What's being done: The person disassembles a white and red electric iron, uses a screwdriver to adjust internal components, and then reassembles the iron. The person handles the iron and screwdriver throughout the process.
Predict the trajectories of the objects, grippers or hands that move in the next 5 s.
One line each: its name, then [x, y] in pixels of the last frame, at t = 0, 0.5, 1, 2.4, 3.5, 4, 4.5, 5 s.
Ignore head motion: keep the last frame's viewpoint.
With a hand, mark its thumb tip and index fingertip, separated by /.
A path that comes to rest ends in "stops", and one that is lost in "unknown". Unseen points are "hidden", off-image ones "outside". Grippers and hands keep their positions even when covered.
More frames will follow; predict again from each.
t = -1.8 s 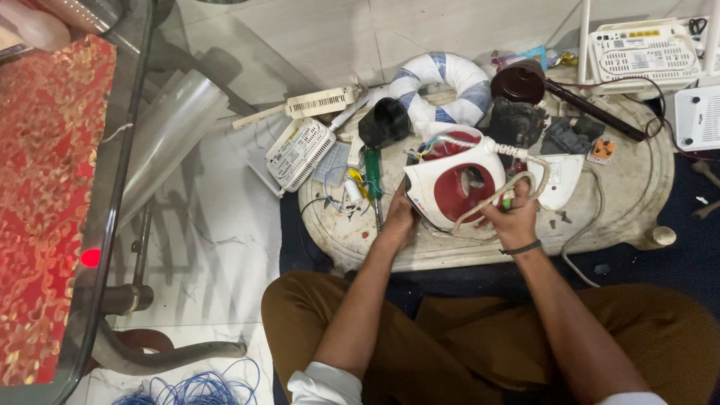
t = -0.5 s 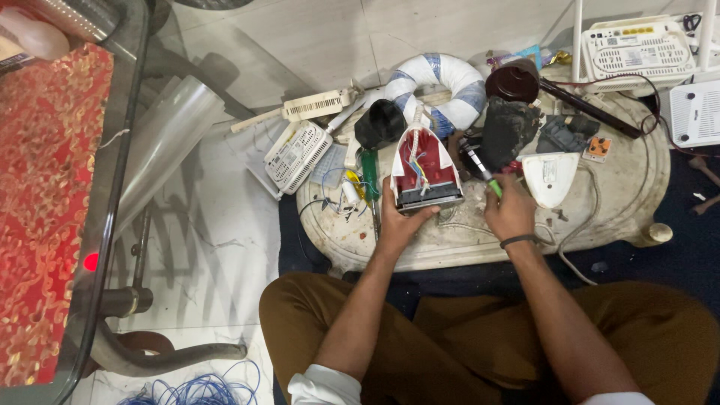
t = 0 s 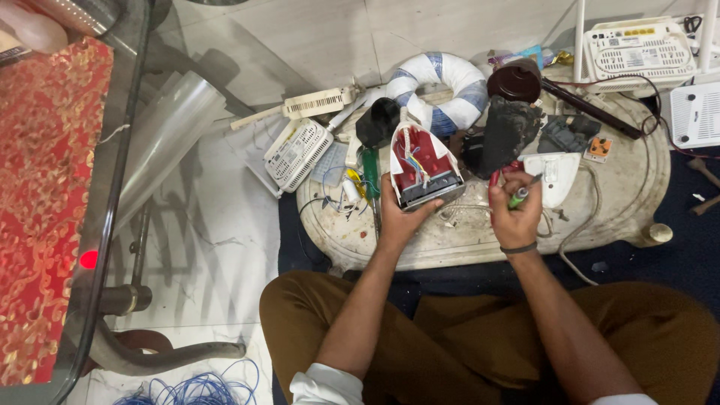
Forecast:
white and red electric iron: [424, 166] [432, 171] [441, 174] stops
light green handled screwdriver: [522, 195] [470, 231] [458, 220] [469, 219] [461, 209] [473, 204] [477, 207] [483, 195]
left hand: [441, 202]/[407, 173] [449, 209]/[412, 171] [450, 217]/[421, 176] [450, 229]/[421, 177] [450, 221]/[420, 167] [446, 215]/[414, 171] [447, 220]/[414, 169] [451, 226]/[413, 168]
right hand: [494, 188]/[508, 178] [447, 216]/[457, 181] [442, 204]/[453, 178] [457, 211]/[463, 173] [448, 210]/[471, 192] [457, 203]/[493, 161] [457, 209]/[473, 173] [471, 193]/[471, 180]

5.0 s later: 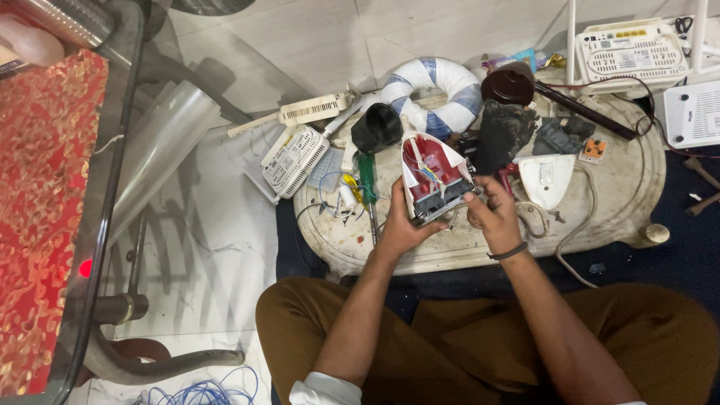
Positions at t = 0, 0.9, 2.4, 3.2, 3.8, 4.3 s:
light green handled screwdriver: [480, 198] [481, 204] [474, 210] [471, 208] [476, 215] [475, 212]
left hand: [448, 228]/[410, 172] [443, 235]/[420, 181] [440, 242]/[407, 174] [437, 228]/[410, 177] [438, 236]/[417, 183] [438, 229]/[402, 178]
right hand: [468, 195]/[468, 183] [461, 209]/[465, 186] [451, 218]/[461, 180] [451, 212]/[463, 176] [450, 225]/[461, 182] [454, 217]/[462, 182]

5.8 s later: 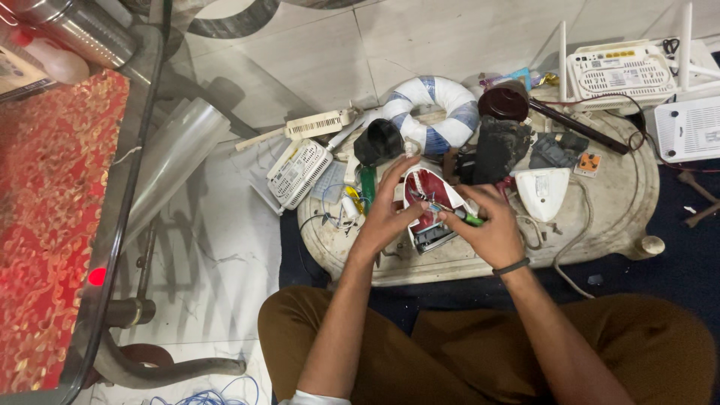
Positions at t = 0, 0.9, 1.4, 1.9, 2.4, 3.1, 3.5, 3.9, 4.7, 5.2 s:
white and red electric iron: [428, 208] [422, 211] [422, 211] [419, 209] [427, 211] [421, 207] [412, 198] [416, 198] [421, 202] [421, 201]
light green handled screwdriver: [465, 216] [479, 213] [433, 247] [425, 238] [436, 233] [452, 234] [432, 281] hidden hidden [443, 255]
left hand: [427, 205]/[416, 156] [420, 198]/[399, 170] [421, 195]/[398, 170] [423, 200]/[401, 172] [425, 202]/[404, 174] [420, 191]/[394, 168] [405, 183]/[379, 166] [410, 183]/[380, 166] [415, 185]/[386, 167] [416, 185]/[389, 165]
right hand: [442, 216]/[455, 185] [461, 210]/[481, 203] [425, 233]/[426, 207] [427, 237]/[428, 213] [447, 233]/[436, 215] [439, 227]/[442, 197] [426, 261]/[422, 259] [409, 249]/[400, 225] [395, 263]/[394, 252] [446, 276]/[454, 270]

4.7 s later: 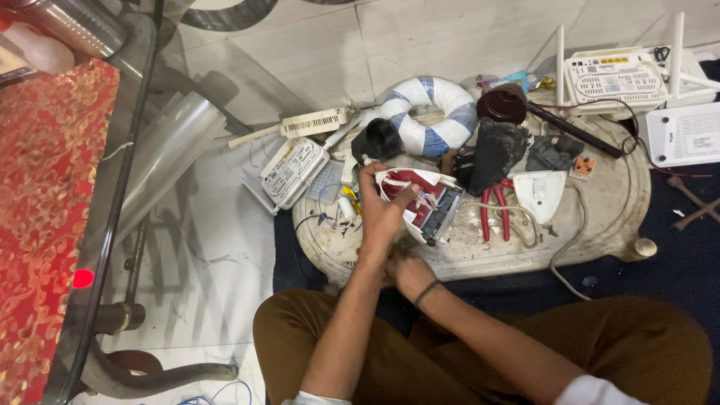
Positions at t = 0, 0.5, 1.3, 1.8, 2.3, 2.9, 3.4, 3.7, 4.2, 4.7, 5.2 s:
light green handled screwdriver: hidden [443, 257] [478, 185] [462, 202] [457, 204] [456, 206] [445, 200] [446, 201] [441, 203] [443, 206] [451, 201]
left hand: [416, 186]/[387, 168] [418, 186]/[391, 167] [429, 189]/[405, 169] [430, 190]/[406, 168] [425, 193]/[408, 168] [434, 193]/[410, 168] [434, 190]/[407, 167] [431, 193]/[411, 167] [433, 199]/[412, 163] [434, 194]/[413, 161] [427, 198]/[410, 160]
right hand: [391, 265]/[390, 254] [447, 278]/[454, 272] [453, 200]/[449, 188] [445, 204]/[444, 191] [448, 205]/[449, 190] [453, 209]/[447, 191] [457, 213]/[439, 193] [458, 213]/[443, 189] [461, 215]/[445, 194] [454, 213]/[445, 192] [448, 209]/[442, 188]

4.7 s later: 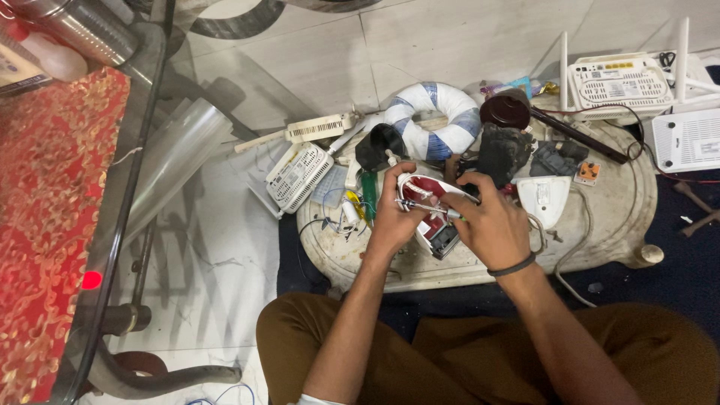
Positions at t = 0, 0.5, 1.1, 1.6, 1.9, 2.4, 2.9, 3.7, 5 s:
light green handled screwdriver: [446, 211] [453, 207] [450, 203] [451, 194] [439, 197] [437, 197] [427, 202] [424, 204] [438, 192]
left hand: [437, 199]/[415, 167] [429, 204]/[413, 165] [425, 200]/[405, 163] [422, 198]/[399, 164] [418, 198]/[396, 163] [417, 199]/[401, 165] [417, 198]/[401, 174] [415, 206]/[405, 168] [425, 200]/[403, 171]
right hand: [456, 218]/[447, 198] [450, 215]/[444, 194] [444, 212]/[441, 191] [439, 200]/[446, 184] [435, 206]/[426, 188] [438, 205]/[428, 190] [443, 210]/[427, 194] [448, 208]/[426, 196] [443, 202]/[432, 188]

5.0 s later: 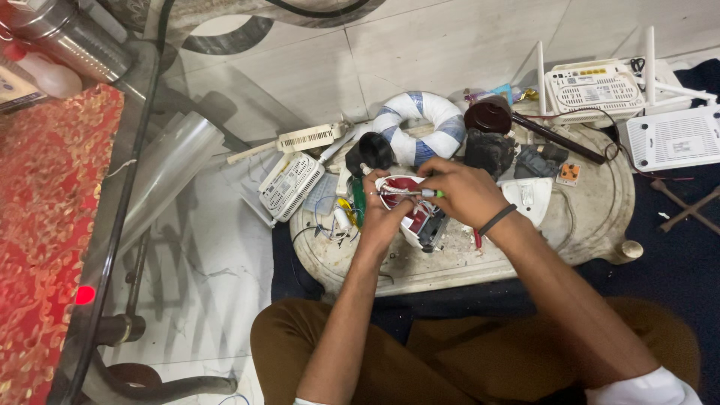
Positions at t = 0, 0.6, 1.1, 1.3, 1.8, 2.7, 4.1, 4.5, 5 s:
white and red electric iron: [414, 211] [411, 210] [413, 212] [424, 209] [425, 208] [394, 205] [422, 209] [440, 212] [443, 213]
light green handled screwdriver: [423, 192] [416, 195] [428, 196] [445, 183] [467, 176] [416, 178] [459, 177] [481, 178] [486, 181]
left hand: [412, 201]/[390, 174] [408, 204]/[385, 177] [411, 201]/[385, 179] [423, 199]/[396, 175] [421, 199]/[398, 172] [385, 195]/[373, 165] [417, 200]/[402, 167] [436, 203]/[424, 170] [439, 203]/[427, 171]
right hand: [428, 202]/[417, 189] [426, 203]/[413, 190] [432, 205]/[413, 188] [434, 194]/[431, 174] [469, 190]/[461, 170] [411, 188]/[417, 186] [466, 187]/[465, 172] [486, 186]/[486, 171] [489, 188]/[490, 175]

